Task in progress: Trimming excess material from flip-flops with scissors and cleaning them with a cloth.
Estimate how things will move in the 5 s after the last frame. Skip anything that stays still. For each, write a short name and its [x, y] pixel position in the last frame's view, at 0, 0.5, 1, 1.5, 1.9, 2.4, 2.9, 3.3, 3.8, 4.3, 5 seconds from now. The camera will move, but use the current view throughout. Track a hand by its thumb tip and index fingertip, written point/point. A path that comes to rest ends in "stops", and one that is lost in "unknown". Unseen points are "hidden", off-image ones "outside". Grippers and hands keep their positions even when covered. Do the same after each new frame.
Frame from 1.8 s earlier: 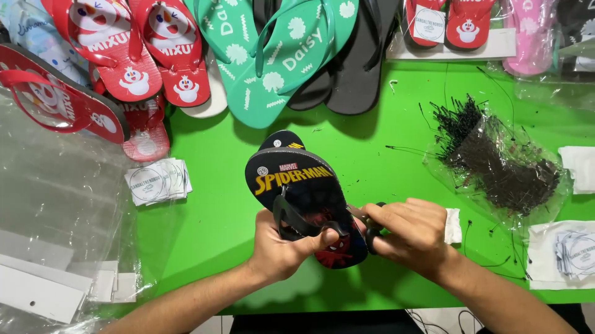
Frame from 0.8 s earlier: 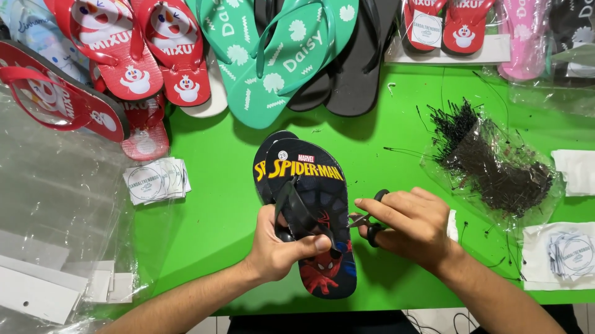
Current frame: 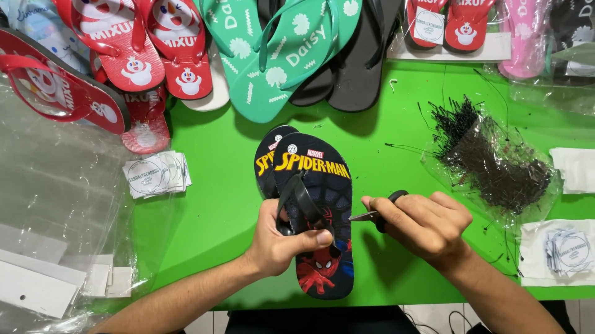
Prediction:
black Spider-Man flip-flop: [318, 212] [317, 207] [312, 203] [306, 200] [310, 205] [360, 231] [363, 226] [335, 193] [328, 186] stops
black-handled scissors: [374, 215] [370, 213] [388, 207] [363, 220] [380, 221] [443, 186] [444, 192] [393, 230] [375, 239] [371, 236] [371, 234]
left hand: [330, 233]/[319, 230] [330, 230]/[317, 233] [333, 230]/[330, 218] [333, 228]/[324, 220] [338, 239]/[327, 207] [305, 289]/[374, 206] [338, 299]/[366, 199] [351, 273]/[328, 165] [358, 253]/[310, 160] stops
right hand: [368, 202]/[377, 202] [363, 212]/[369, 202] [363, 212]/[374, 191] [349, 261]/[369, 207] [363, 241]/[375, 206] [413, 201]/[440, 168] [412, 201]/[441, 168] [378, 271]/[390, 221] [363, 275]/[374, 229] [360, 266]/[374, 228] [360, 258]/[375, 229]

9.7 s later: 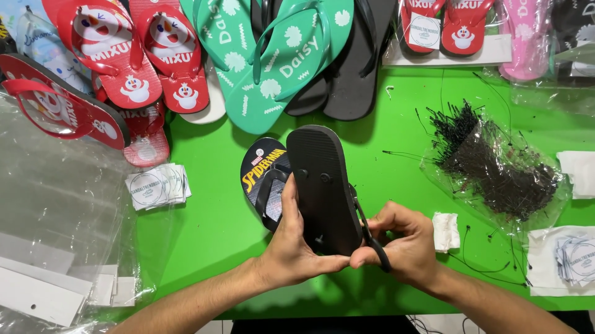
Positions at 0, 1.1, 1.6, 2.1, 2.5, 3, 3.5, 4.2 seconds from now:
black Spider-Man flip-flop: [324, 191] [343, 201] [345, 201] [345, 201] [344, 202] [339, 200] [339, 201] [344, 197]
black-handled scissors: [369, 235] [380, 231] [380, 230] [381, 230] [381, 230] [389, 224] [396, 223] [396, 225]
left hand: [355, 258]/[299, 169] [360, 265]/[317, 174] [360, 266]/[315, 176] [360, 267]/[317, 179] [359, 267]/[315, 179] [359, 265]/[311, 177] stops
right hand: [358, 264]/[375, 236] [368, 260]/[385, 231] [370, 254]/[389, 231] [370, 254]/[387, 230] [369, 253]/[387, 231] [372, 250]/[396, 229] [381, 246]/[399, 224] [387, 248]/[399, 228]

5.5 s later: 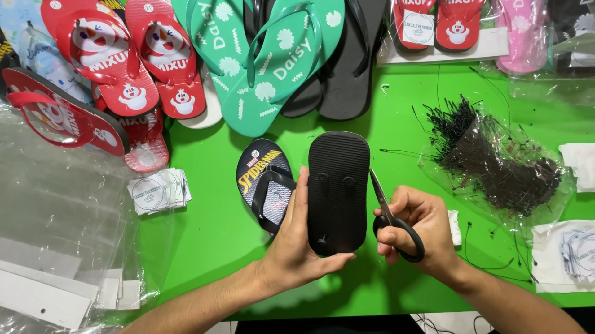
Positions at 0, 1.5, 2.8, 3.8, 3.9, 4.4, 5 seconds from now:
black Spider-Man flip-flop: [337, 194] [333, 195] [336, 214] [347, 208] [348, 208] [342, 214] [338, 208]
black-handled scissors: [389, 217] [396, 213] [430, 179] [439, 176] [439, 175] [429, 178] [394, 200]
left hand: [352, 256]/[303, 173] [352, 263]/[300, 169] [263, 203]/[341, 235] [343, 264]/[313, 175] [350, 266]/[320, 180] [322, 222]/[317, 197] [314, 214]/[310, 193]
right hand: [379, 236]/[391, 220] [381, 230]/[398, 214] [395, 191]/[418, 165] [408, 179]/[434, 169] [407, 181]/[433, 169] [403, 199]/[421, 174] [359, 228]/[388, 173]

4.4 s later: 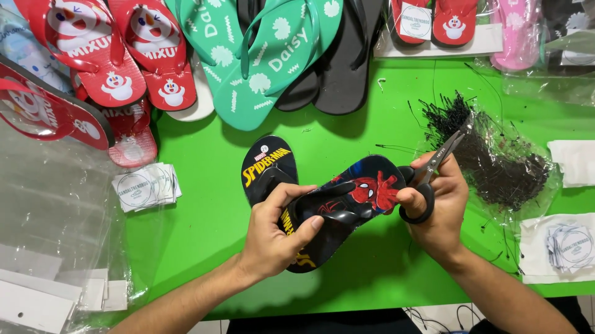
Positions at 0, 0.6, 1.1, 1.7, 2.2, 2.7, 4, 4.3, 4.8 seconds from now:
black Spider-Man flip-flop: [338, 210] [335, 203] [336, 202] [333, 198] [334, 200] stops
black-handled scissors: [427, 173] [391, 196] [398, 193] [373, 210] [425, 171] [392, 194] [386, 201] [379, 217] [406, 181]
left hand: [318, 218]/[313, 192] [310, 210]/[306, 188] stops
right hand: [401, 194]/[418, 169] [355, 223]/[384, 168] [367, 217]/[391, 157] [339, 244]/[376, 158] [384, 187]/[425, 137] [351, 213]/[388, 147] [349, 225]/[385, 148] [344, 237]/[386, 146] [367, 201]/[405, 138]

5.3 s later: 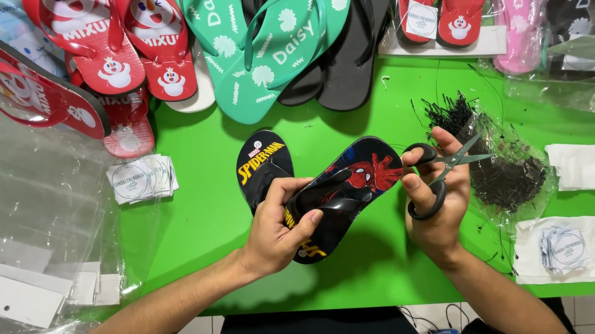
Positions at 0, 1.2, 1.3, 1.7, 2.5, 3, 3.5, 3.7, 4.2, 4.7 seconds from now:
black Spider-Man flip-flop: [341, 199] [339, 198] [339, 198] [335, 192] [336, 210] [338, 210] [336, 219] stops
black-handled scissors: [443, 167] [425, 185] [428, 181] [427, 174] [381, 199] [377, 201] [373, 202] stops
left hand: [317, 213]/[311, 182] [315, 211]/[309, 181] [316, 211]/[309, 182] [312, 210]/[303, 181] [323, 239]/[322, 228] [328, 239]/[328, 201] [337, 250]/[333, 197] [338, 246]/[333, 194] stops
right hand: [408, 176]/[437, 133] [377, 205]/[425, 151] [383, 193]/[429, 150] [388, 180]/[425, 150] [365, 202]/[388, 180] [363, 201]/[384, 183] [385, 199]/[381, 187] [379, 200]/[378, 193] [364, 201]/[374, 195] [374, 203]/[376, 189]

